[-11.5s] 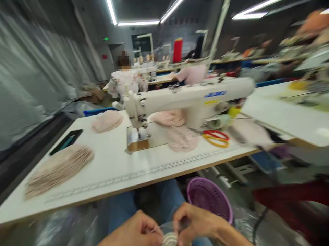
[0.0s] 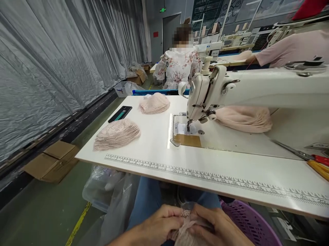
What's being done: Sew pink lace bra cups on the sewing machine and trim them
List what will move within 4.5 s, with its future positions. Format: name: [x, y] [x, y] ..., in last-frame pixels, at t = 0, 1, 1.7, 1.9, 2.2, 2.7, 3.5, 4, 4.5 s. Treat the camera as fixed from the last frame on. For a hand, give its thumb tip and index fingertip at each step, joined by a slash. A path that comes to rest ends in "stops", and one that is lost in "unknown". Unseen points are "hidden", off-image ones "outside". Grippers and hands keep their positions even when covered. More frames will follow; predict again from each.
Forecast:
pink lace bra cup with sheer mesh lining: [187, 226] [175, 232] [181, 240] [188, 239] [179, 238] outside outside outside outside
pink patterned lace cup piece: [189, 236] [177, 242] hidden hidden hidden hidden hidden hidden hidden
left hand: [194, 222]/[199, 231] [187, 235]/[174, 242] outside outside [169, 240]/[177, 236] outside/[182, 245] outside outside outside
right hand: [191, 225]/[198, 233] [180, 225]/[182, 230] [194, 243]/[194, 242] outside/[173, 217] outside outside outside outside outside

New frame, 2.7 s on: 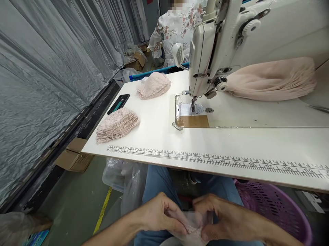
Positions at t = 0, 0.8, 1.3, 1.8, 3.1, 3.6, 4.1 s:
pink lace bra cup with sheer mesh lining: [191, 228] [189, 239] [196, 238] [194, 236] [187, 235] [185, 230] [185, 228]
left hand: [191, 238]/[190, 227] outside/[174, 237] outside/[184, 237] [189, 245]/[184, 235] outside/[184, 231] outside/[179, 227] [184, 241]/[181, 235]
right hand: [203, 245]/[202, 236] outside outside/[203, 238] outside outside/[208, 243] unknown

